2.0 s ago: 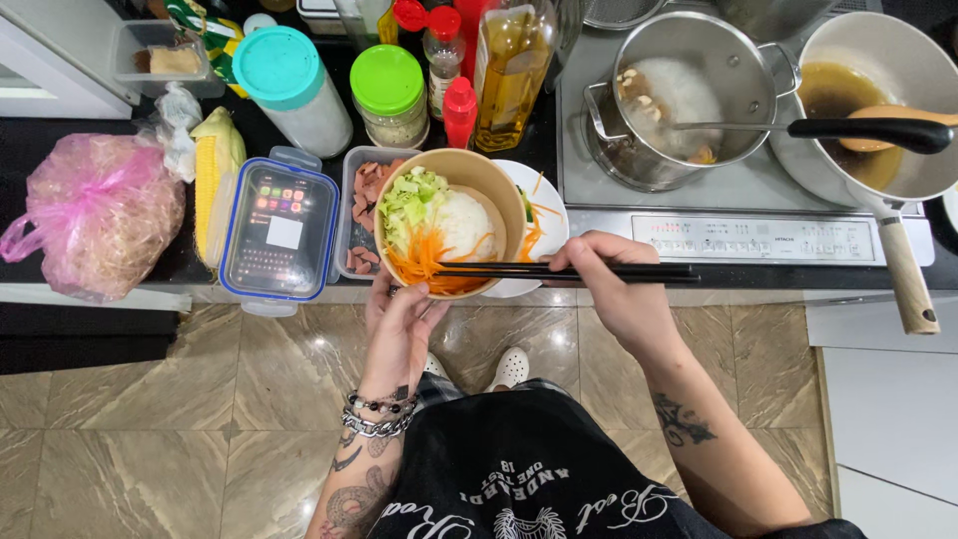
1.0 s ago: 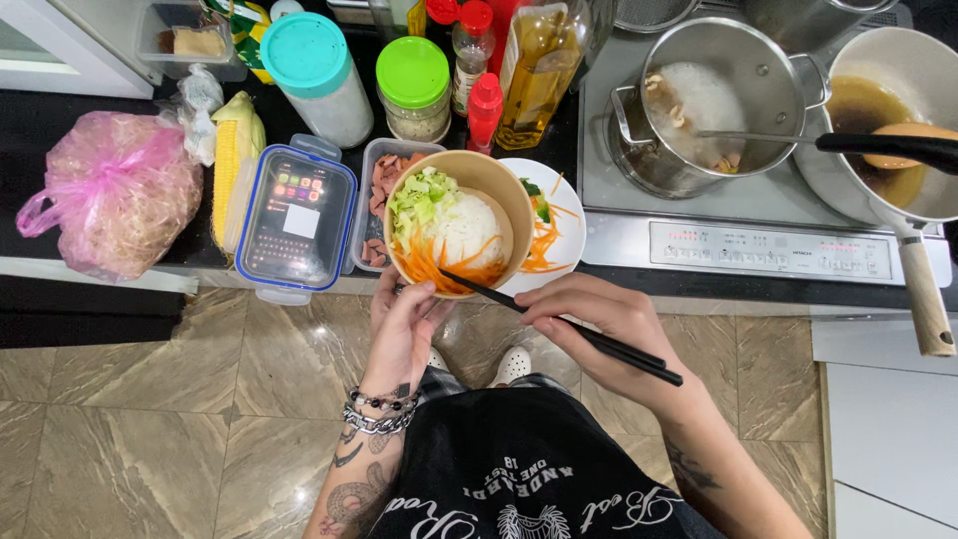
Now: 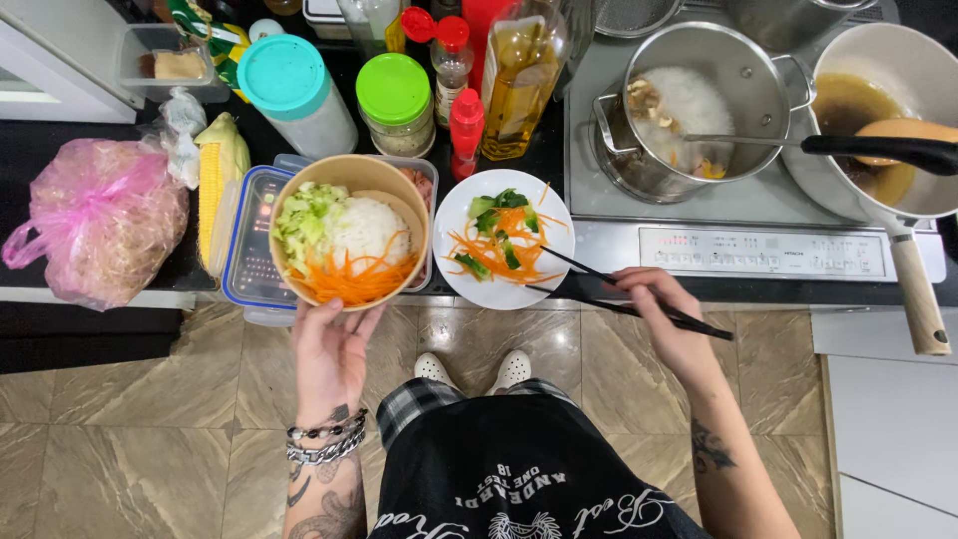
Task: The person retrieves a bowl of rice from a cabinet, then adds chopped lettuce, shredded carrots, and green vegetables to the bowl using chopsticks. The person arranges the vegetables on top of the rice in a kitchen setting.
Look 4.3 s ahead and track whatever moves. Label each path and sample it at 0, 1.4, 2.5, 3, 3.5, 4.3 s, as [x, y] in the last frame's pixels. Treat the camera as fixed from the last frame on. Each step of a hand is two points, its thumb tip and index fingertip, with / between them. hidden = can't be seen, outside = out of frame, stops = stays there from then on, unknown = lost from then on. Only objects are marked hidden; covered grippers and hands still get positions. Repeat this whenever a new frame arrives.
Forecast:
brown paper bowl of rice: [350, 232] [431, 219] [428, 246] [539, 296] [589, 303] [702, 235]
pair of black chopsticks: [632, 299] [600, 262] hidden [653, 346] [672, 344] [719, 351]
bunch of shredded carrots: [353, 279] [422, 262] [418, 289] [512, 324] [554, 317] [681, 202]
left hand: [336, 302]/[326, 264] [402, 281]/[392, 256] [388, 303]/[386, 268] [475, 329]/[481, 298] [520, 312]/[525, 290] [597, 300]/[600, 272]
right hand: [635, 288]/[623, 288] [651, 239]/[623, 258] [677, 285]/[666, 262] [617, 309]/[608, 263] [654, 288]/[642, 296] [701, 296]/[707, 295]

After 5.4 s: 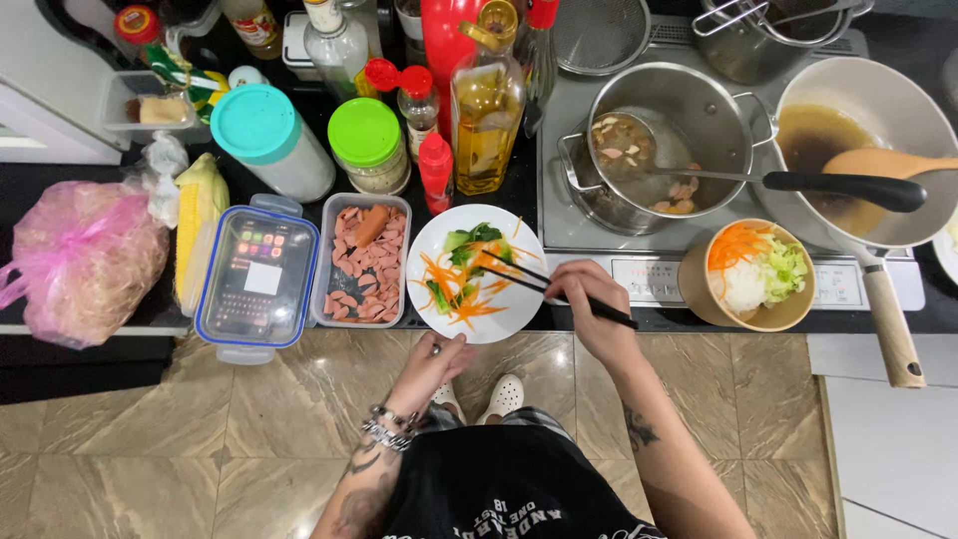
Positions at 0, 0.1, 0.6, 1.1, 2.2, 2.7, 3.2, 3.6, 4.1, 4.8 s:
pair of black chopsticks: [557, 290] [572, 307] [564, 298] [627, 336] [743, 385] [793, 390] [770, 378] [805, 392] [832, 438] [802, 444]
white plate of vegetables: [477, 274] [477, 274] [489, 288] [526, 314] [854, 410] [905, 348] [799, 267] [793, 269] [901, 286] outside
leafy green vegetable piece: [461, 256] [461, 256] [474, 268] [524, 296] [811, 375] [862, 321] [780, 248] [780, 251] [882, 267] outside
leafy green vegetable piece: [474, 235] [474, 235] [489, 247] [542, 272] [829, 345] [879, 294] [801, 225] [804, 231] [901, 253] outside
small green vegetable stalk: hidden hidden hidden hidden [619, 275] [655, 268] [671, 268] [685, 281] [690, 302] [710, 319]
green vegetable stalk: [439, 296] [439, 296] [447, 307] [474, 327] [765, 411] [823, 348] [730, 262] [724, 259] [838, 267] outside
dark green vegetable leaves: hidden hidden hidden hidden hidden hidden hidden [625, 310] [633, 326] [641, 342]
left hand: [462, 334]/[462, 330] [468, 331]/[470, 327] [475, 348]/[480, 333] [477, 364]/[489, 347] [534, 355]/[542, 334] [558, 337]/[568, 315] [572, 326]/[584, 303] [578, 330]/[589, 310] [581, 338]/[596, 315] [601, 350]/[614, 325]
right hand: [573, 276]/[554, 293] [590, 288]/[569, 308] [581, 284]/[560, 297] [668, 325]/[627, 337] [790, 364]/[733, 377] [842, 378]/[778, 388] [799, 361]/[762, 376] [826, 378]/[785, 390] [867, 422]/[816, 430] [823, 438]/[796, 439]

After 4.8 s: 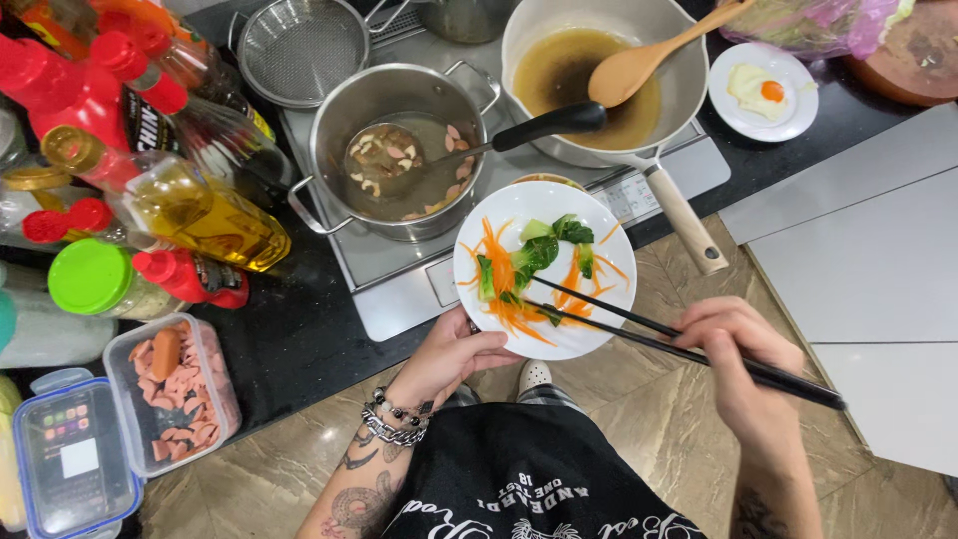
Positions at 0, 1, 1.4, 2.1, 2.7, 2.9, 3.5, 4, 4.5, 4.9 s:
pair of black chopsticks: [686, 343] [677, 299] [625, 297] [637, 269] [667, 268] [634, 266] [601, 261] [577, 266] [643, 270] [572, 283]
white plate of vegetables: [545, 269] [518, 274] [509, 282] [490, 286] [390, 324] [373, 325] [389, 323] [390, 318] [409, 316] [427, 319]
leafy green vegetable piece: [537, 255] [511, 257] [501, 264] [500, 241] [530, 245] [507, 254] [495, 252] [484, 255] hidden hidden
leafy green vegetable piece: [560, 231] [532, 232] [519, 238] [449, 260] [397, 277] [379, 278] [395, 274] [397, 269] [418, 268] [436, 272]
small green vegetable stalk: [584, 260] [556, 256] [546, 264] [530, 269] [430, 293] [412, 293] [431, 292] [432, 288] [450, 289] [471, 297]
green vegetable stalk: [485, 277] [459, 289] [449, 298] [434, 306] [343, 359] [327, 364] [343, 360] [343, 353] [359, 344] [372, 341]
dark green vegetable leaves: [536, 308] [512, 314] [501, 322] [486, 327] [396, 362] [382, 365] [397, 363] [397, 358] [411, 355] [425, 360]
left hand: [501, 334]/[510, 303] [479, 345]/[487, 320] [470, 353]/[479, 330] [456, 362]/[463, 337] [375, 406]/[381, 379] [362, 409]/[364, 379] [375, 407]/[379, 378] [375, 402]/[378, 372] [384, 395]/[389, 370] [392, 396]/[397, 370]
right hand: [699, 329]/[679, 341] [688, 283]/[675, 293] [631, 290]/[620, 290] [687, 247]/[662, 261] [702, 243]/[678, 251] [660, 241]/[640, 251] [603, 247]/[593, 255] [580, 251]/[570, 256] [656, 246]/[638, 261] [583, 270]/[573, 273]

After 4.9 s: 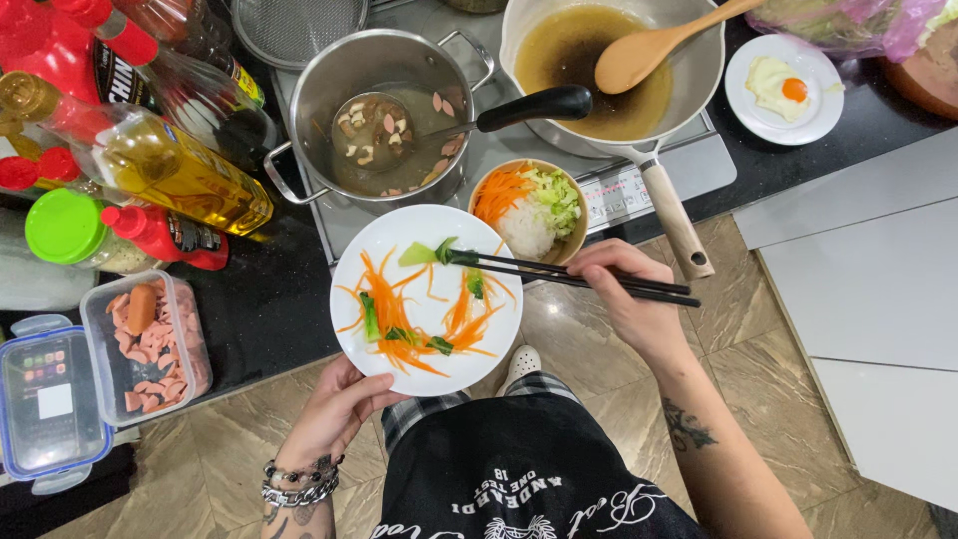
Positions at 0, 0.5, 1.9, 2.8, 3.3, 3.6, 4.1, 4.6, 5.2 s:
pair of black chopsticks: [575, 279] [604, 261] [599, 259] [629, 289] [640, 273] [648, 242] [626, 246] [662, 260] [527, 305]
white plate of vegetables: [427, 299] [420, 298] [396, 312] [439, 287] [438, 289] [423, 302] [418, 305] [448, 294] [470, 297]
leafy green vegetable piece: [437, 253] [472, 239] [493, 247] hidden hidden [508, 245] [508, 245] hidden hidden
small green vegetable stalk: [473, 281] [467, 279] [442, 287] [487, 273] [482, 252] [508, 201] [502, 227] hidden hidden
green vegetable stalk: [370, 316] [367, 318] [344, 335] [380, 300] [380, 303] [367, 316] [363, 318] [389, 301] [399, 299]
dark green vegetable leaves: [421, 340] [416, 337] [392, 352] [428, 327] [428, 328] [414, 340] [409, 342] [432, 330] [455, 333]
left hand: [384, 373]/[392, 347] [383, 371]/[394, 349] [362, 389]/[371, 363] [389, 356]/[403, 331] [390, 358]/[404, 333] [377, 367]/[390, 343] [372, 371]/[387, 351] [394, 355]/[409, 330] [412, 356]/[428, 332]
right hand: [588, 266]/[577, 268] [651, 237]/[628, 251] [597, 248]/[586, 257] [634, 275]/[624, 285] [669, 249]/[648, 268] [677, 221]/[655, 235] [632, 226]/[616, 235] [663, 228]/[640, 250] [523, 306]/[520, 303]

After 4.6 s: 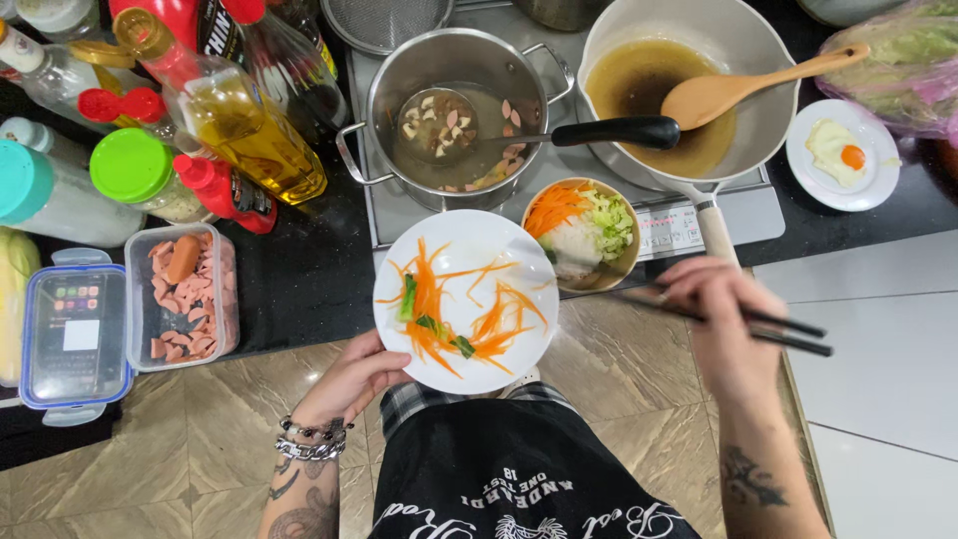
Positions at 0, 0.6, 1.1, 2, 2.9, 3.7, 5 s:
pair of black chopsticks: [692, 307] [552, 328] [669, 283] [663, 298] [683, 315] [677, 319] [663, 322]
white plate of vegetables: [465, 301] [488, 308] [463, 306] [449, 304] [524, 262] [531, 263] [523, 260]
green vegetable stalk: [407, 298] [429, 301] [531, 227] [537, 251] hidden hidden hidden
dark green vegetable leaves: [445, 334] [467, 341] [444, 339] [426, 336] [510, 283] [510, 275] [500, 280]
left hand: [404, 353]/[421, 330] [421, 357]/[440, 335] [400, 361]/[416, 337] [382, 351]/[399, 331] [447, 300]/[468, 281] [455, 310]/[473, 286] [453, 315]/[469, 289]
right hand: [698, 276]/[671, 293] [547, 328]/[545, 325] [720, 269]/[693, 277] [683, 282]/[662, 287] [722, 293]/[704, 309] [714, 301]/[696, 315] [695, 305]/[679, 317]

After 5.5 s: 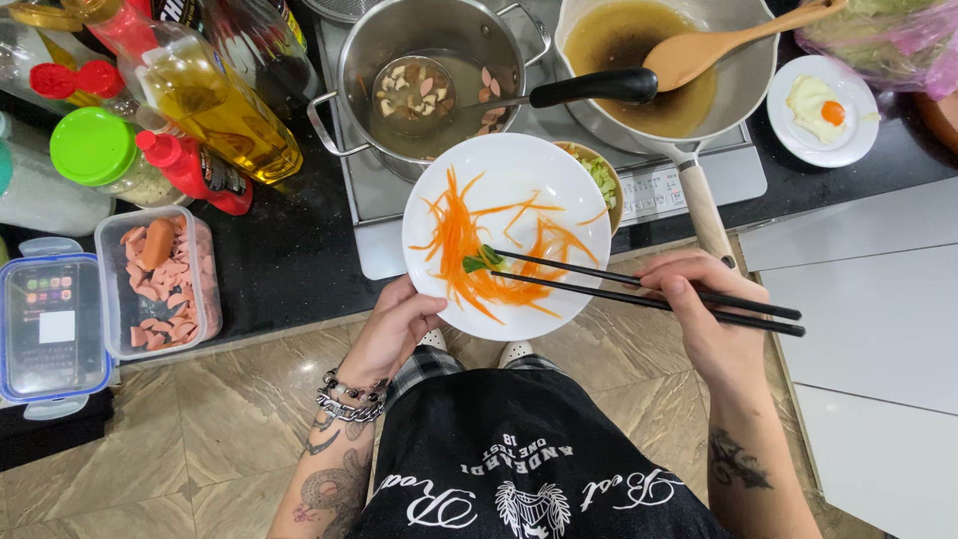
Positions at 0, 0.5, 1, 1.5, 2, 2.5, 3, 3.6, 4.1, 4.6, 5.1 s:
pair of black chopsticks: [647, 292] [670, 290] [664, 270] [577, 305] [601, 288] [605, 262] [625, 238] [621, 220] [635, 236] [637, 226] [650, 261]
white plate of vegetables: [506, 237] [500, 234] [384, 280] [349, 285] [357, 283] [361, 279] [367, 280] [372, 281] [379, 279] stops
dark green vegetable leaves: [484, 260] [499, 237] [539, 200] [515, 220] [510, 221] [512, 221] [520, 222] stops
left hand: [438, 297]/[454, 270] [431, 297]/[448, 272] [336, 349]/[346, 318] [305, 361]/[318, 333] [311, 359]/[322, 330] [313, 355]/[326, 326] [320, 356]/[333, 329] [327, 358]/[340, 331] [333, 355]/[345, 328] stops
right hand: [666, 274]/[653, 282] [697, 273]/[686, 291] [683, 256]/[675, 262] [571, 306]/[574, 300] [611, 277]/[599, 280] [618, 244]/[599, 252] [649, 212]/[623, 223] [654, 193]/[632, 206] [669, 211]/[645, 222] [670, 209]/[645, 215] [677, 233]/[651, 245]

